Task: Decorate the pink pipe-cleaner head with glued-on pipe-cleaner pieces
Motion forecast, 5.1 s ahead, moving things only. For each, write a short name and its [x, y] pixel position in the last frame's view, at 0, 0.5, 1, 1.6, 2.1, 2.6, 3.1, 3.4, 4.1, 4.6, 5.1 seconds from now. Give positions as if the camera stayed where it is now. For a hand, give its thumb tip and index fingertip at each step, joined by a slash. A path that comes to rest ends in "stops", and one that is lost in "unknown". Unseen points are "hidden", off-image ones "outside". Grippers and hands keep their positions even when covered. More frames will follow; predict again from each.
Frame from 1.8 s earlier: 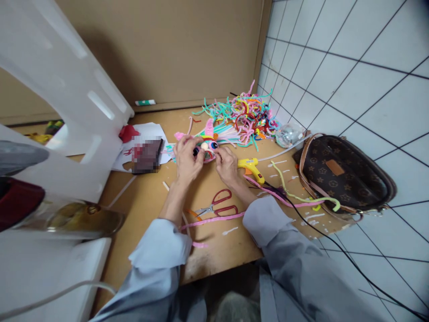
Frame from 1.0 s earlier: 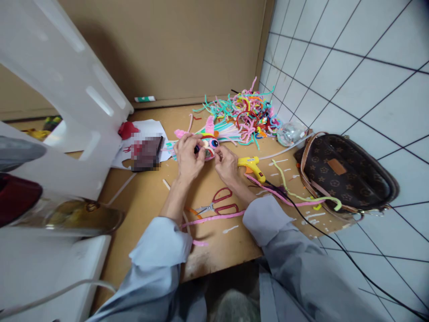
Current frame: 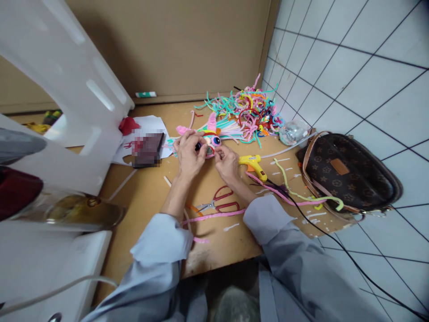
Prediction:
left hand: [206, 145]/[206, 146] [205, 149]/[205, 145] [204, 149]/[205, 147] [203, 148]/[206, 147] [202, 147]/[205, 147] [202, 148]/[205, 147] [202, 147]/[204, 147] [203, 149]/[204, 149] [171, 145]/[172, 147] [198, 153]/[199, 155] [199, 152]/[201, 156]
right hand: [216, 154]/[212, 153] [217, 153]/[212, 152] [217, 152]/[211, 144] [217, 152]/[209, 144] stops

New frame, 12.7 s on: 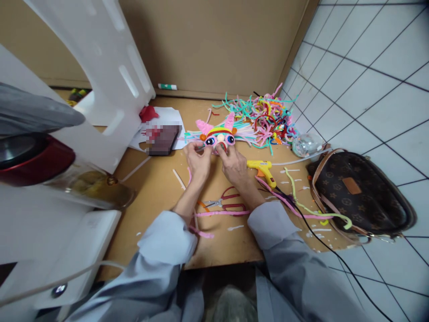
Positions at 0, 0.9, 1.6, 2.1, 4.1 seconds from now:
left hand: [208, 147]/[203, 146] [211, 147]/[208, 148] [213, 149]/[212, 148] [214, 150]/[211, 151] unknown

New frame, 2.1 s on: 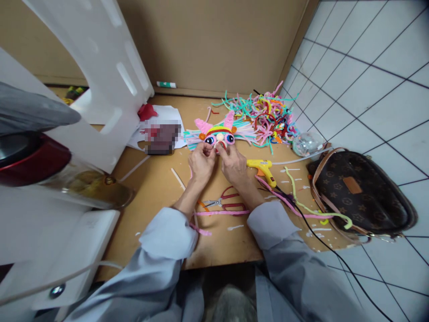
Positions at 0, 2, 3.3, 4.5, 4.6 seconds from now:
right hand: [224, 155]/[217, 145] [224, 155]/[217, 148] [224, 156]/[216, 148] [233, 157]/[225, 153] [240, 157]/[233, 153]

